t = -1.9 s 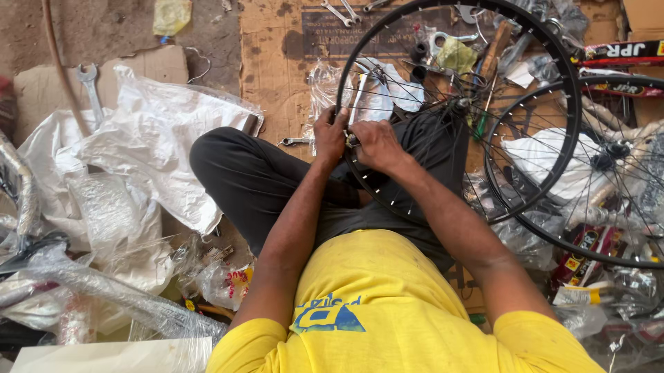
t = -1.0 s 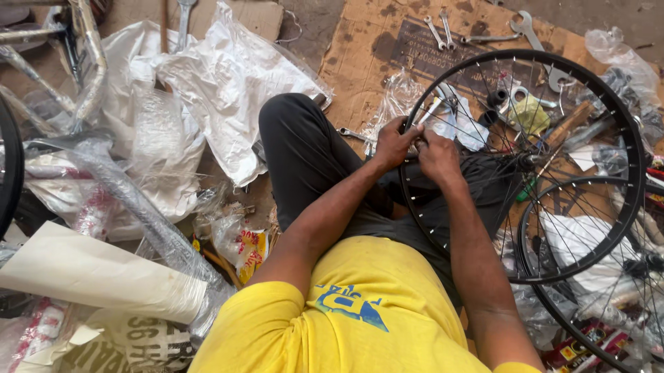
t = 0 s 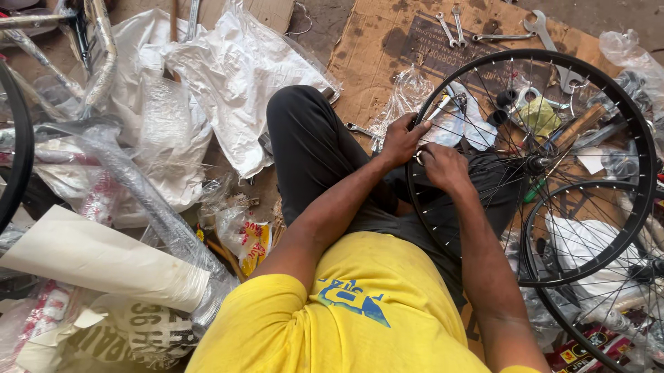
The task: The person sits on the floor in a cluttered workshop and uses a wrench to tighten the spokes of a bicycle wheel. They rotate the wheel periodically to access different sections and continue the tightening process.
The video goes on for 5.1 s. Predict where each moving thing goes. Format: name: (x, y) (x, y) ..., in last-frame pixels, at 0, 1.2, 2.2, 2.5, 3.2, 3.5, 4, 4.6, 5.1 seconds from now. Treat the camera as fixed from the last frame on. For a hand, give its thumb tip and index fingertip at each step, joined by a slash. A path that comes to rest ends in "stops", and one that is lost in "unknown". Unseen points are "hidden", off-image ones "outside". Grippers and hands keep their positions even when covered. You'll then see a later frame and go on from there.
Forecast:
black spoked bicycle wheel: (531, 166) (537, 167) (537, 166) (539, 168) (538, 169) (536, 166) (536, 168) (553, 179) (548, 178)
small metal spoke wrench: (420, 155) (441, 148) (439, 152) (427, 142) (421, 160) (435, 144) (423, 148) (561, 179) (558, 192)
left hand: (430, 123)/(423, 124) (427, 129)/(421, 131) (429, 125)/(424, 124) (429, 128)/(425, 127) (426, 126)/(422, 128) (427, 127)/(424, 126) (423, 125)/(422, 130) (446, 146)/(435, 120) (454, 168)/(450, 154)
right hand: (424, 153)/(424, 152) (443, 153)/(446, 145) (439, 154)/(443, 146) (428, 146)/(433, 141) (421, 163)/(429, 160) (439, 145)/(439, 140) (425, 157)/(426, 142) (554, 183)/(557, 189) (557, 192)/(559, 197)

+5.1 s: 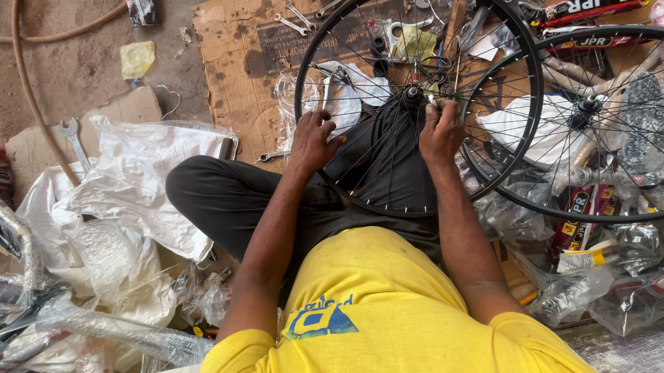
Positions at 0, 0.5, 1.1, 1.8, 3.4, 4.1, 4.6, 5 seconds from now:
black spoked bicycle wheel: (417, 96) (414, 98) (568, 95) (629, 99) hidden (495, 158) stops
black spoked bicycle wheel: hidden hidden hidden hidden outside outside (162, 114) (319, 95)
small metal spoke wrench: (433, 102) (435, 102) (633, 98) (653, 126) outside outside (332, 87) (361, 100)
left hand: (344, 139)/(333, 129) (314, 117)/(296, 106) (440, 88)/(430, 64) (549, 125)/(545, 89) outside unknown
right hand: (430, 103)/(438, 105) (431, 105)/(437, 106) (635, 92)/(633, 91) (661, 126)/(660, 129) outside outside (332, 96)/(339, 98) (361, 108)/(366, 109)

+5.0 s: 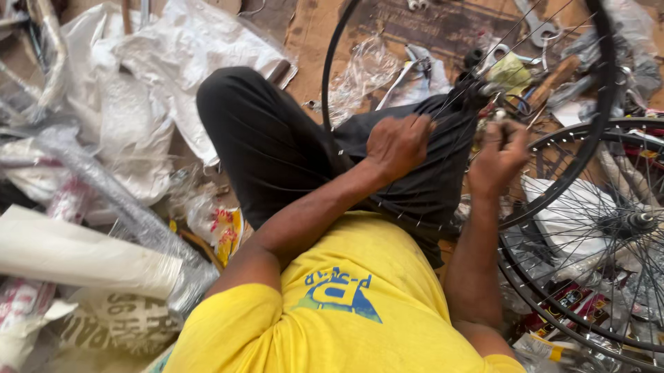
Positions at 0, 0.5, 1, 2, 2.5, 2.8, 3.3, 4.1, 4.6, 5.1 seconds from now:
black spoked bicycle wheel: (472, 91) (452, 110) (443, 107) (471, 110) (451, 95) (453, 107) (452, 104) (469, 88) (464, 93) (463, 96)
small metal spoke wrench: (498, 118) (479, 126) (485, 122) (415, 128) (403, 117) (388, 129) (382, 109) (371, 103) stops
left hand: (432, 126)/(422, 130) (384, 103)/(381, 84) (332, 89)/(330, 83) (350, 147)/(350, 149) (331, 95)/(338, 95) (342, 94)/(332, 85) (345, 102)/(338, 101) (347, 95)/(338, 92) (349, 95)/(340, 88) (354, 94)/(340, 84)
right hand: (493, 125)/(496, 128) (476, 129)/(479, 132) (479, 123)/(482, 124) (410, 138)/(420, 131) (400, 127)/(409, 120) (384, 136)/(389, 132) (379, 113)/(384, 107) (370, 109)/(373, 102) stops

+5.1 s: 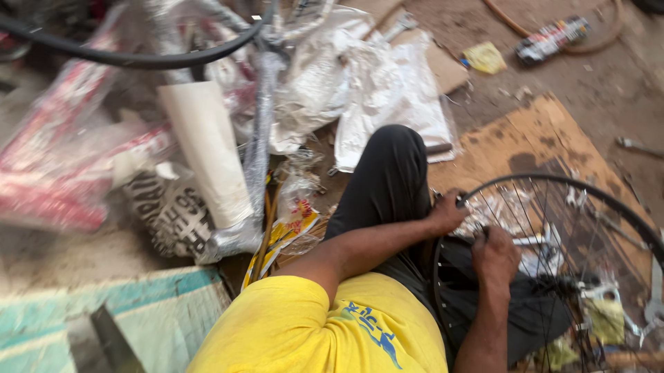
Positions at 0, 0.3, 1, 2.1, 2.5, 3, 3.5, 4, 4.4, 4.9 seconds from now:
black spoked bicycle wheel: (560, 287) (545, 292) (537, 304) (547, 314) (544, 315) (542, 311) (544, 325) (534, 294) (537, 289) (523, 292)
small metal spoke wrench: (482, 232) (475, 233) (469, 238) (481, 246) (485, 249) (486, 251) (480, 242) (473, 235) (473, 228) (463, 224)
left hand: (470, 211)/(463, 195) (466, 211)/(468, 194) (462, 216)/(467, 200) (448, 225)/(453, 225) (452, 218)/(459, 219) (451, 213)/(460, 223) (457, 223)/(469, 215) (449, 221)/(449, 209) (450, 215)/(446, 207) (441, 212)/(437, 207)
right hand: (479, 232)/(484, 232) (472, 232)/(478, 233) (467, 241)/(475, 242) (486, 260)/(489, 258) (492, 257)/(489, 251) (487, 258)/(484, 255) (482, 252)/(481, 254) (470, 236)/(475, 234) (469, 230)/(475, 228) (456, 227)/(460, 227)

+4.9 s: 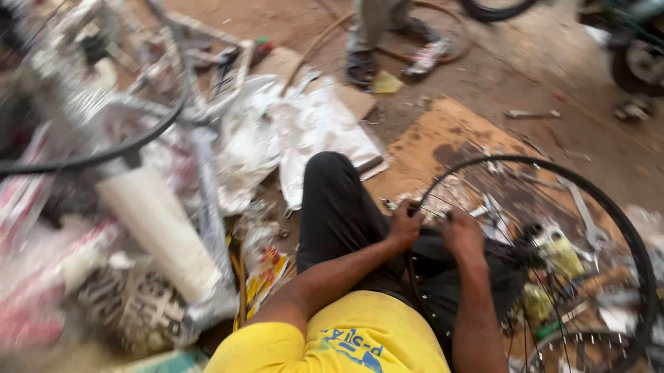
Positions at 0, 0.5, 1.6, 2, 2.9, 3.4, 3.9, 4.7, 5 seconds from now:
black spoked bicycle wheel: (529, 259) (535, 266) (547, 262) (544, 262) (549, 264) (540, 266) (533, 269) (556, 276) (558, 272)
small metal spoke wrench: (448, 216) (426, 220) (428, 219) (433, 215) (442, 222) (563, 139) (509, 186) (457, 230) (455, 226)
left hand: (424, 212)/(419, 209) (419, 211)/(418, 214) (422, 213)/(424, 215) (418, 209)/(424, 213) (426, 212)/(427, 215) (421, 210)/(424, 211) (424, 213)/(426, 215) (430, 200)/(436, 205) (433, 201)/(440, 203)
right hand: (443, 221)/(447, 220) (432, 214)/(435, 209) (431, 222)/(438, 215) (439, 217)/(440, 205) (449, 225)/(450, 223) (553, 142)/(565, 136) unknown

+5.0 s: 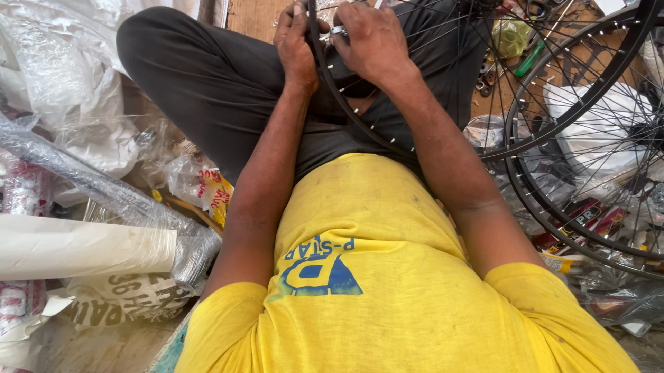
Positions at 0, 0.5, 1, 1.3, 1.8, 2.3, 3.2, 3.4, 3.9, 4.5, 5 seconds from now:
black spoked bicycle wheel: (479, 10) (474, 2) outside (483, 0) (478, 22) (482, 19) outside outside (471, 6) (471, 15) (463, 7)
small metal spoke wrench: (337, 32) (331, 41) (341, 35) (343, 43) (337, 46) (331, 49) (327, 62) (330, 61) stops
left hand: (296, 11)/(308, 9) (294, 5)/(307, 16) outside/(312, 4) (301, 5)/(313, 18) (314, 4)/(320, 15) (318, 6)/(323, 12) (317, 20)/(317, 28) (317, 20)/(317, 29) (319, 22)/(319, 28) (321, 27)/(320, 36) (314, 17)/(318, 22)
right hand: (334, 34)/(344, 20) (336, 52)/(344, 34) (342, 47)/(353, 27) (343, 48)/(349, 30) (342, 55)/(343, 42) (348, 62)/(344, 52) (333, 73)/(329, 56) (333, 70)/(331, 55) (337, 75)/(335, 59) (339, 82)/(340, 67) (337, 87)/(341, 77)

